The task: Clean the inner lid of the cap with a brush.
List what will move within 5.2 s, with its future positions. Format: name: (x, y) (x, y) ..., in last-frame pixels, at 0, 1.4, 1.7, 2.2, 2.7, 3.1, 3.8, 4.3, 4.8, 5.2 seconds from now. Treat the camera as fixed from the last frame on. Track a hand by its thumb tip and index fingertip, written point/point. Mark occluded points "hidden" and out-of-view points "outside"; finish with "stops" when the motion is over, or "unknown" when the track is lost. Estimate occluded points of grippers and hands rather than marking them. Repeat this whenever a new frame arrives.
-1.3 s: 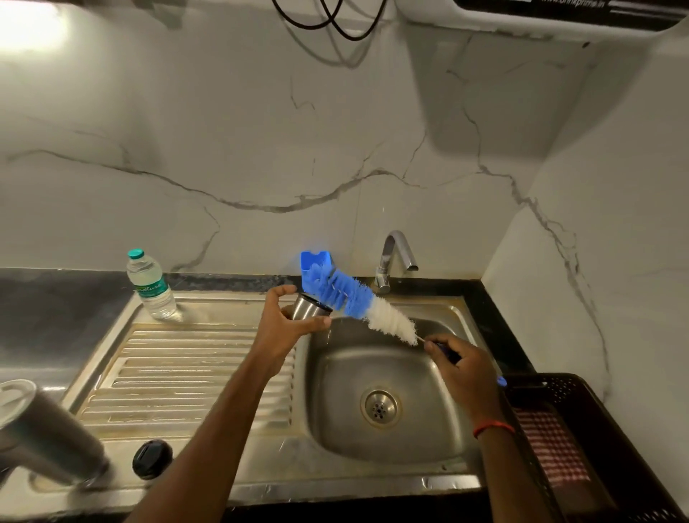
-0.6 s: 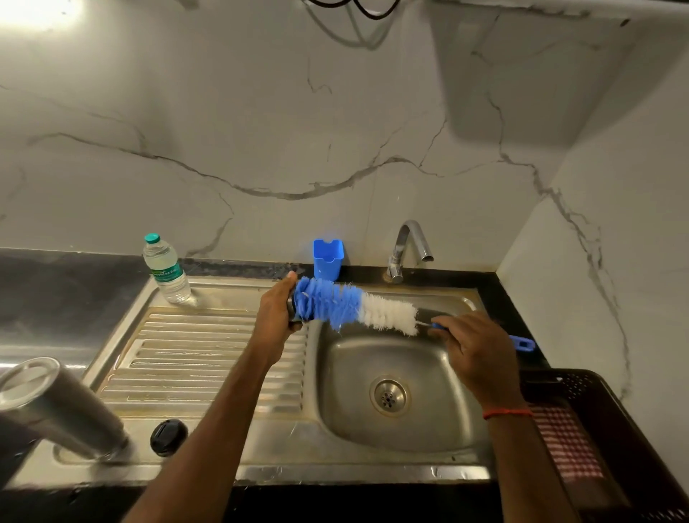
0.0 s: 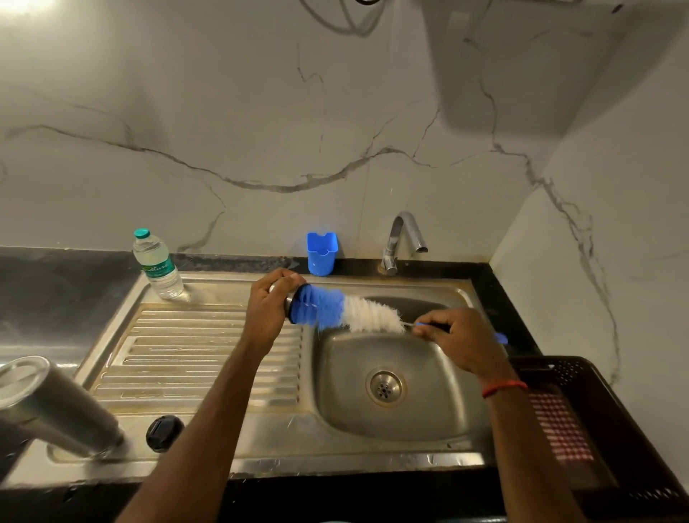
blue and white bottle brush: (361, 313) (364, 291) (359, 310) (371, 300) (361, 308) (343, 327) (370, 324) (364, 287) (343, 291) (345, 289)
steel thermos cap: (292, 303) (296, 302) (296, 295) (311, 320) (301, 316) (282, 295) (320, 278) (311, 287) (304, 288) (313, 296)
left hand: (294, 275)/(303, 289) (297, 280)/(308, 296) (298, 264)/(312, 280) (312, 289)/(325, 302) (306, 294)/(314, 318) (287, 279)/(300, 295) (317, 256)/(331, 271) (297, 275)/(318, 280) (295, 282)/(305, 281) (309, 284)/(314, 284)
right hand: (416, 327)/(413, 330) (416, 288)/(415, 286) (407, 321)/(403, 330) (416, 298)/(416, 297) (407, 306)/(406, 292) (382, 351)/(376, 352) (411, 328)/(409, 326) (407, 326)/(396, 316) (380, 330)/(369, 326) (382, 332)/(371, 328)

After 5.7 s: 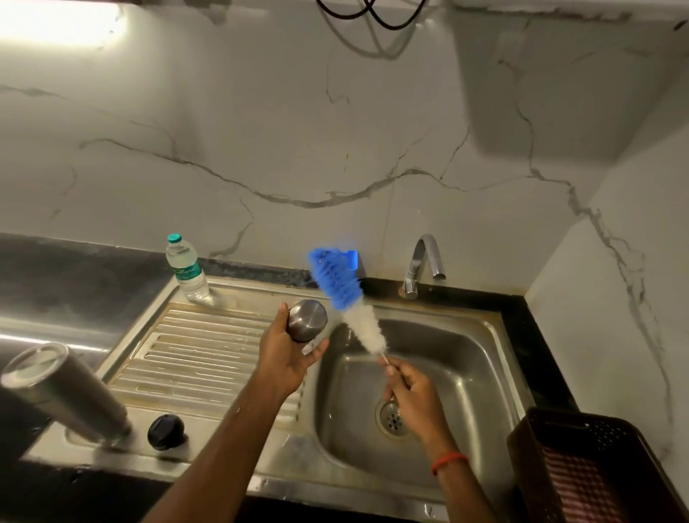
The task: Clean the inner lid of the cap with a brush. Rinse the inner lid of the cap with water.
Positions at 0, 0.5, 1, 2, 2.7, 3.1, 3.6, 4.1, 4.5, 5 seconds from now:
blue and white bottle brush: (358, 318) (365, 268) (343, 236) (342, 231) stops
steel thermos cap: (306, 320) (294, 304) (293, 295) (316, 289) (389, 325) (420, 332) (426, 324) (425, 322) (417, 325) (411, 338)
left hand: (289, 303)/(305, 309) (284, 284)/(295, 290) (285, 274)/(295, 281) (311, 271)/(319, 281) (398, 294)/(391, 315) (411, 294)/(405, 309) (426, 285)/(409, 294) (414, 279)/(406, 298) (401, 290)/(399, 307) (394, 304)/(395, 317)
right hand: (391, 367)/(380, 355) (375, 300)/(375, 280) (361, 206)/(340, 216) (353, 237)/(351, 239) (370, 342)/(386, 313) (401, 343)/(421, 323) (409, 336)/(427, 311) (407, 333)/(425, 312) (401, 336)/(417, 315) (393, 349)/(409, 330)

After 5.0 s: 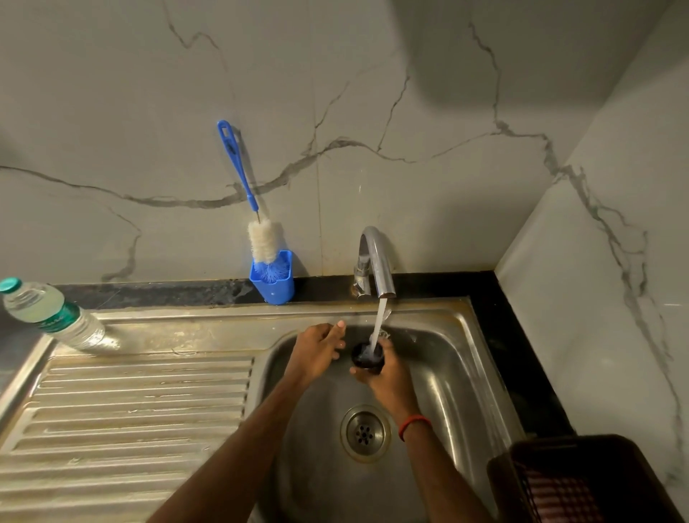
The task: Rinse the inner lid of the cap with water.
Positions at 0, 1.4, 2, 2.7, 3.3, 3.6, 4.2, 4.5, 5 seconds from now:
steel thermos cap: (368, 357) (377, 359) (376, 358) (387, 353) (380, 383) (364, 396) (227, 442) outside outside
left hand: (341, 322)/(345, 335) (347, 321)/(351, 324) (368, 291)/(359, 269) (374, 325)/(376, 323) (344, 365)/(348, 348) (321, 399)/(326, 381) (174, 449)/(185, 418) (65, 481)/(90, 453) outside/(56, 489)
right hand: (347, 376)/(366, 344) (384, 351)/(366, 356) (382, 347)/(356, 358) (377, 342)/(378, 332) (361, 391)/(371, 359) (344, 398)/(357, 366) (205, 473)/(207, 416) outside/(96, 521) outside

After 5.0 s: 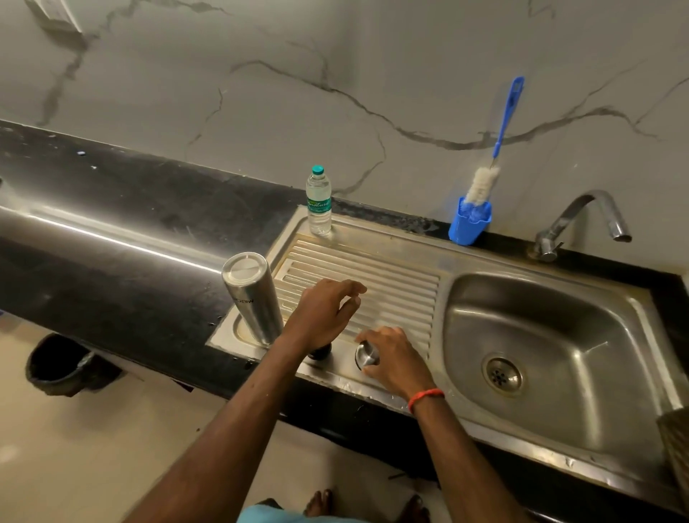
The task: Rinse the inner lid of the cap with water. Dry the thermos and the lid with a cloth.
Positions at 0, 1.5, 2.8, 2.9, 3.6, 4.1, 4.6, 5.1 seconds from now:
red checkered cloth: outside outside outside outside outside outside (575, 268) (402, 259)
left hand: (358, 297)/(365, 289) (590, 267)/(582, 252) outside outside outside outside (551, 262)/(539, 257) (363, 235)/(332, 210)
right hand: (363, 368)/(356, 340) (649, 260)/(655, 245) outside outside outside outside (665, 248)/(595, 234) (447, 237)/(414, 233)

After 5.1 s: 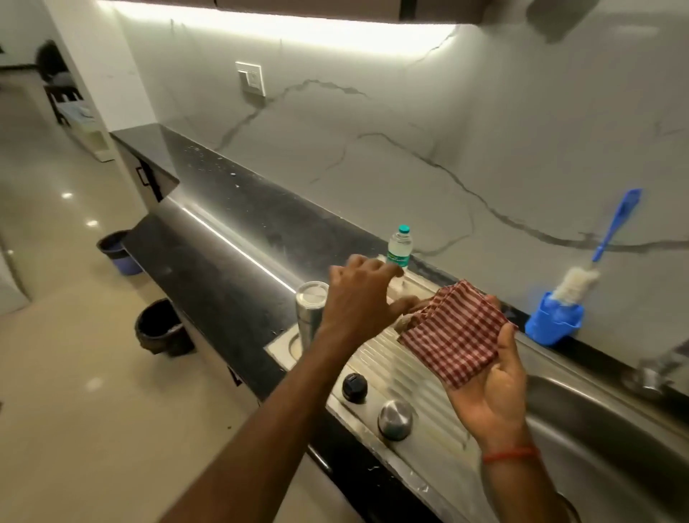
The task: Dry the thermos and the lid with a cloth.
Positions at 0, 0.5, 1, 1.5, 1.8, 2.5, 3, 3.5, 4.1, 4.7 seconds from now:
steel thermos flask: (311, 313) (316, 332) (395, 295) (373, 307) (389, 311) (415, 297) (422, 327) (469, 314) (467, 316) (496, 290)
red checkered cloth: (456, 332) (414, 312) (317, 275) (418, 292) (444, 292) (483, 298) (502, 325) (598, 280) (544, 263) (540, 322)
left hand: (420, 297)/(401, 267) (336, 314)/(329, 285) (313, 252)/(321, 267) (314, 275)/(327, 273) (328, 278)/(342, 276) (362, 259)/(376, 259) (396, 297)/(409, 325) (430, 334)/(450, 350) (440, 331)/(470, 343) (473, 338)/(511, 361)
right hand: (504, 324)/(474, 311) (459, 316)/(433, 295) (311, 297)/(316, 261) (435, 278)/(431, 279) (456, 280)/(454, 275) (493, 290)/(482, 292) (471, 356)/(491, 309) (592, 286)/(609, 267) (536, 273)/(552, 231) (533, 325)/(565, 276)

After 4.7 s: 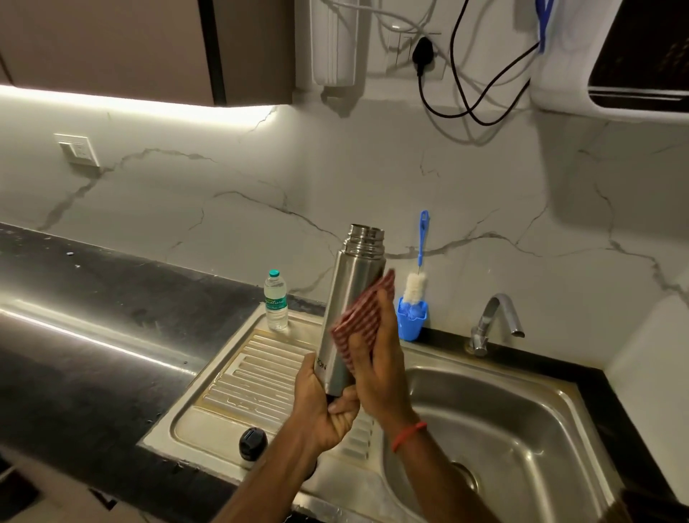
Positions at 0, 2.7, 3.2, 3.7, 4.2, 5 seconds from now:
steel thermos flask: (348, 305) hidden hidden (313, 340) (306, 335) (343, 405)
red checkered cloth: (363, 319) (303, 338) (317, 388) (357, 356) (338, 362) (371, 284)
right hand: (357, 323)/(375, 281) (299, 323)/(302, 282) (306, 417)/(303, 361) (359, 360)/(367, 333) (323, 387)/(345, 335) (363, 297)/(342, 266)

